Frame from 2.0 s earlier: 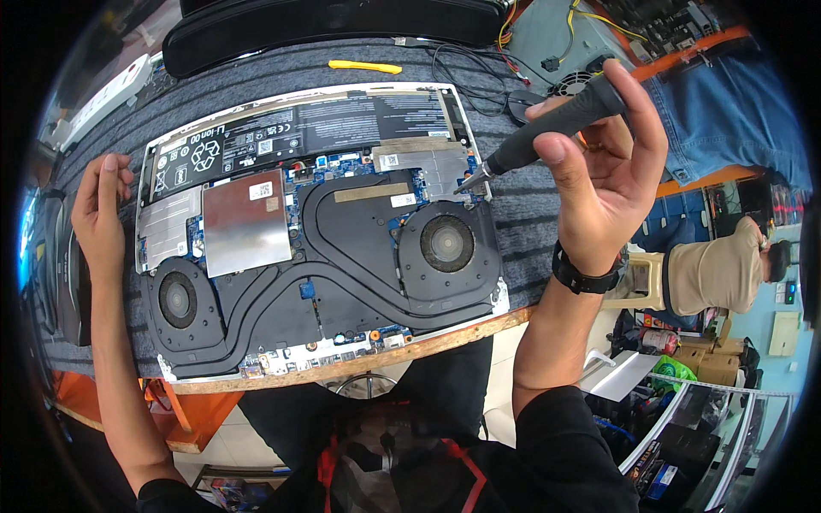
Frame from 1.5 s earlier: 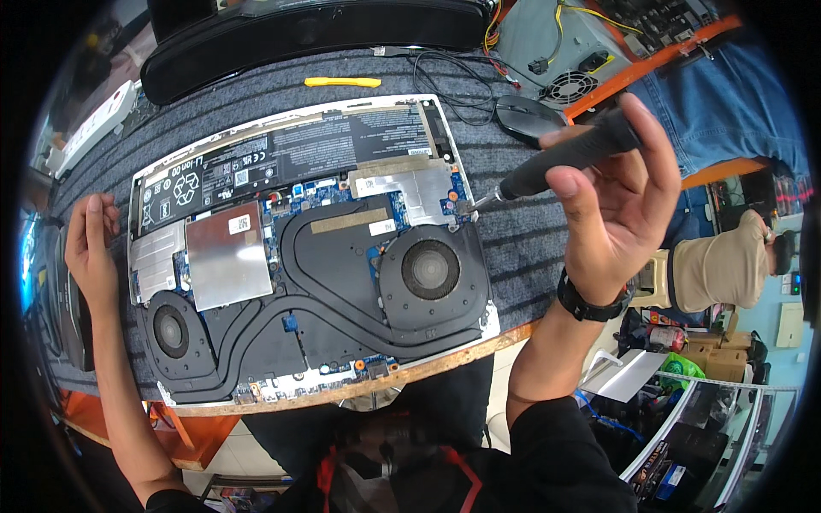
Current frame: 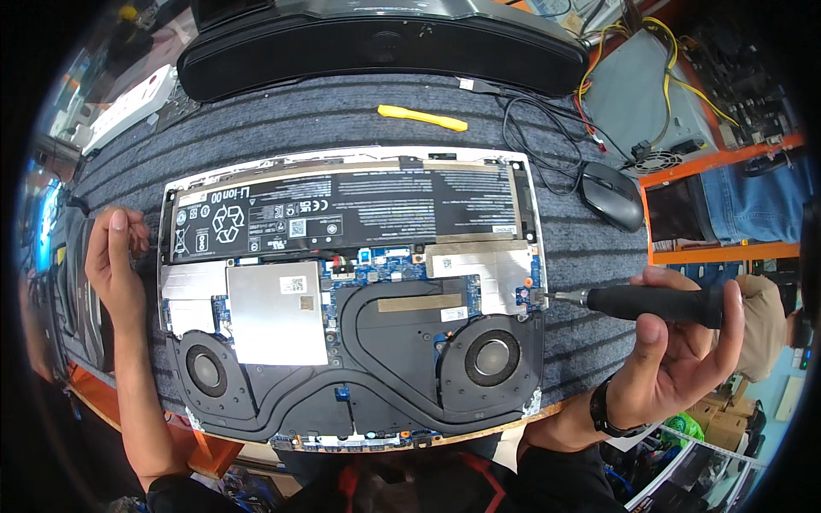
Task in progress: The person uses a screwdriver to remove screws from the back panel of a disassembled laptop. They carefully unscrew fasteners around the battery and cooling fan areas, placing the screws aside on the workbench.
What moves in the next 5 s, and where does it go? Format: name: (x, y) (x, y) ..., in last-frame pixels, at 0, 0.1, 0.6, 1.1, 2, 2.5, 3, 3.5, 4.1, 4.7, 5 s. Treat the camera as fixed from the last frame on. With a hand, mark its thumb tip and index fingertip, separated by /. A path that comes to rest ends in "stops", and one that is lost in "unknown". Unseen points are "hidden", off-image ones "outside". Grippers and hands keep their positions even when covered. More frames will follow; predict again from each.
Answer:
black-handled screwdriver: (638, 303) (637, 303) (641, 303) (647, 303) (644, 302) (597, 244) (500, 192) (486, 202) (445, 229) (645, 207) (642, 211)
left hand: (116, 218)/(134, 216) (116, 218)/(134, 218) (115, 222)/(132, 219) (112, 222)/(129, 218) (115, 220)/(132, 220) (124, 211)/(142, 210) (124, 209)/(141, 209) (123, 209)/(142, 210) (130, 206)/(148, 205) (117, 212)/(133, 209) (110, 218)/(125, 215)
right hand: (646, 311)/(740, 283) (645, 311)/(740, 284) (647, 311)/(743, 288) (650, 312)/(745, 296) (653, 311)/(746, 289) (584, 265)/(715, 141) (489, 217)/(560, 77) (464, 231)/(543, 95) (447, 258)/(404, 195) (660, 205)/(699, 103) (612, 229)/(698, 124)

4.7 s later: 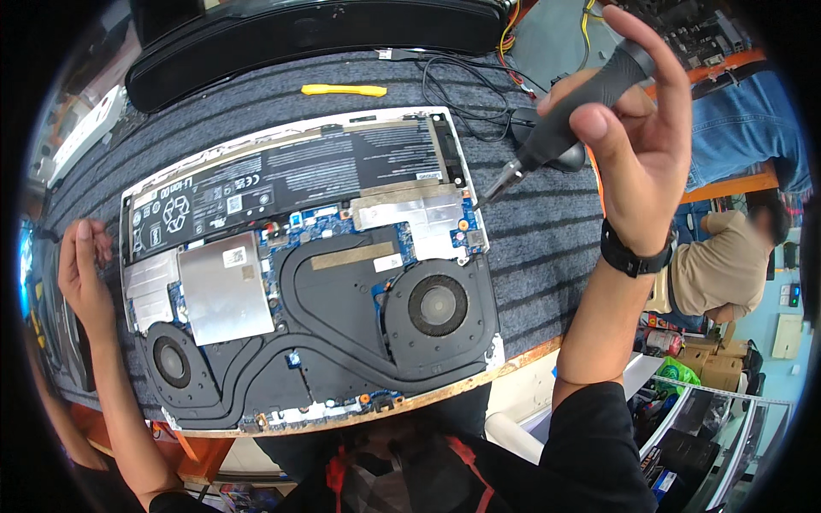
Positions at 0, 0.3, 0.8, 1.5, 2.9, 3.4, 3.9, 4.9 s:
black-handled screwdriver: (566, 123) (562, 125) (558, 133) (433, 256) (499, 145) (550, 226) (132, 444) (126, 447)
left hand: (83, 229)/(97, 225) (78, 237)/(91, 232) (79, 235)/(93, 231) (88, 224)/(102, 220) (85, 221)/(99, 212) (102, 194)/(116, 203) (91, 200)/(104, 201) (86, 201)/(103, 201)
right hand: (577, 114)/(608, 19) (534, 149)/(606, 34) (539, 162)/(609, 28) (424, 328)/(519, 100) (500, 180)/(595, 3) (605, 263)/(688, 58) unknown

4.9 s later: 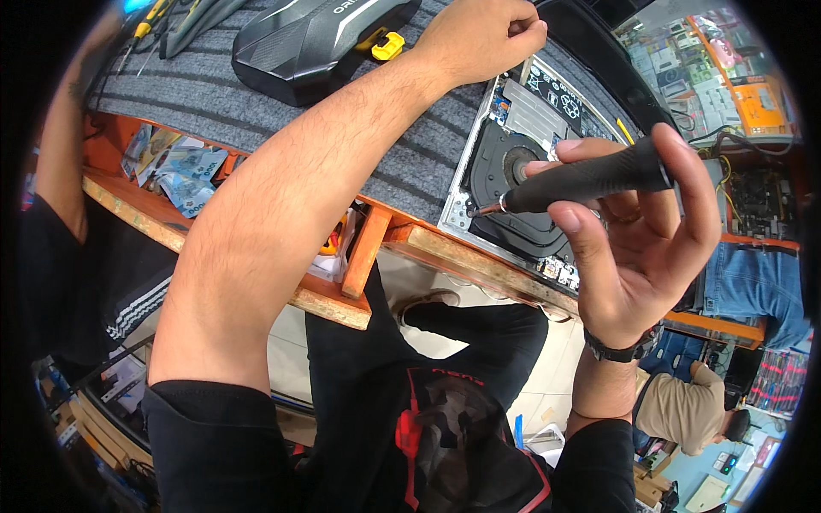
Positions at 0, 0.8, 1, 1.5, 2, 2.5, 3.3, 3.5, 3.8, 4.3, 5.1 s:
black-handled screwdriver: (577, 181) (572, 190) (535, 192) (526, 179) (535, 197) (534, 199) (681, 144) (683, 145) (710, 187) (685, 227) (677, 227)
left hand: (546, 22)/(526, 29) (549, 23)/(528, 31) (546, 22)/(524, 28) (546, 23)/(526, 28) (549, 23)/(529, 29) (585, 43)/(560, 42) (567, 69)/(550, 104) (578, 100)/(566, 115) (523, 39)/(518, 34) outside outside
right hand: (557, 205)/(667, 118) (544, 188)/(590, 138) (526, 174)/(572, 166) (545, 204)/(522, 165) (593, 212)/(552, 171) (565, 199)/(555, 172) (703, 180)/(709, 143) (695, 170)/(704, 140) (712, 212)/(723, 188) (683, 236)/(688, 224) (679, 239)/(685, 229)

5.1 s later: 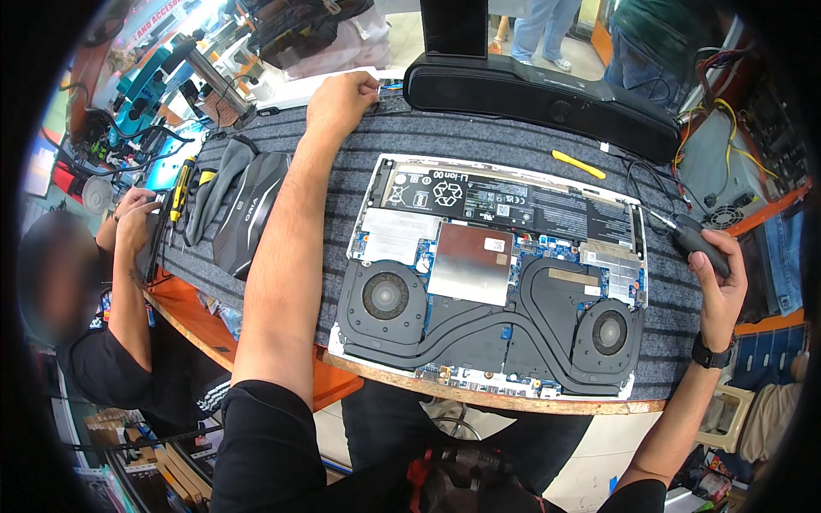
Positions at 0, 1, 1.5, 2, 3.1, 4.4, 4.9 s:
black-handled screwdriver: (693, 240) (724, 235) (726, 239) (737, 242) (467, 260) (450, 281) (436, 283)
left hand: (374, 96)/(372, 85) (381, 65)/(375, 61) (384, 61)/(381, 57) (380, 59)/(377, 55) stops
right hand: (697, 256)/(704, 236) (743, 244)/(743, 218) (737, 239)/(747, 210) (749, 251)/(764, 213) (470, 273)/(507, 177) (479, 275)/(439, 255) (450, 275)/(433, 253)

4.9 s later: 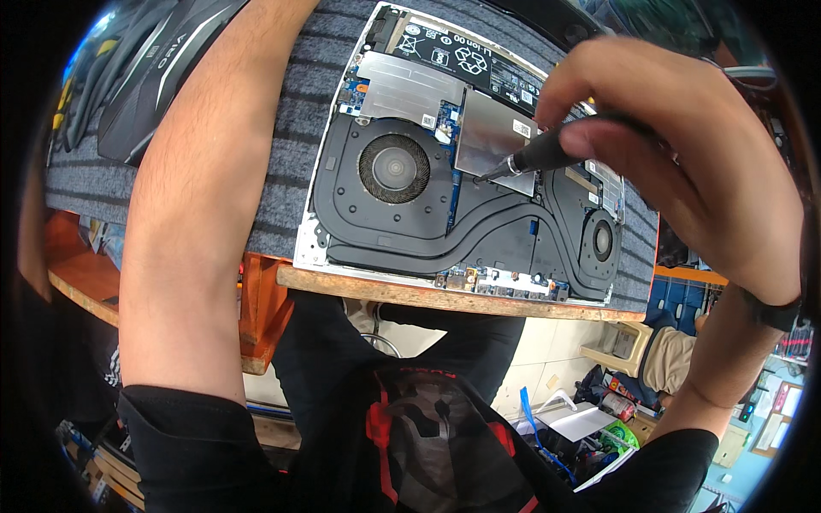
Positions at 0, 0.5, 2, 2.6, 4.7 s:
black-handled screwdriver: (552, 150) (562, 164) (582, 260) (564, 263) (569, 255)
right hand: (581, 144)/(563, 112) (583, 165)/(576, 128) (600, 274)/(607, 231) (570, 309)/(576, 250) (577, 295)/(581, 244)

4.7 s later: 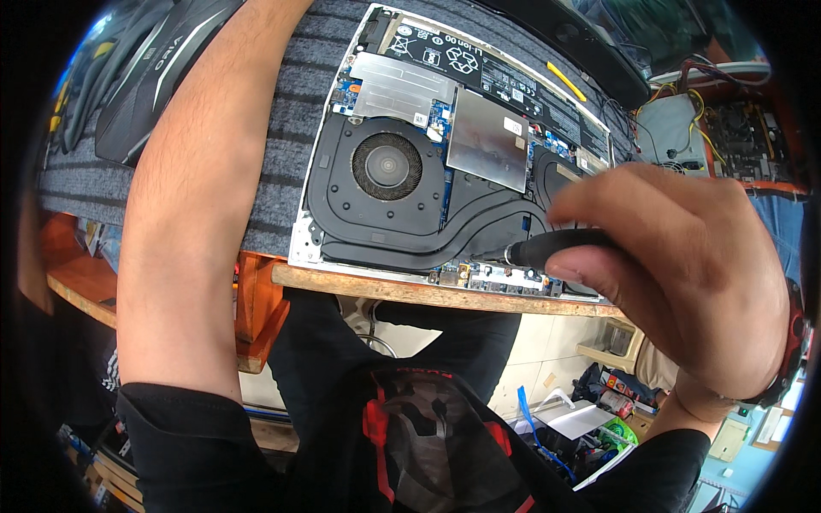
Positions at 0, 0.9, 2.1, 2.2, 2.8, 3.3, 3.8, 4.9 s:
black-handled screwdriver: (559, 246) (557, 261) (618, 184) (619, 184) (614, 172) (613, 175) (614, 168) (614, 184)
right hand: (568, 286)/(570, 235) (584, 288)/(570, 227) (634, 196)/(642, 174) (635, 195)/(643, 175) (629, 185)/(623, 163) (635, 185)/(625, 160) (632, 173)/(622, 156) (631, 174)/(636, 158)

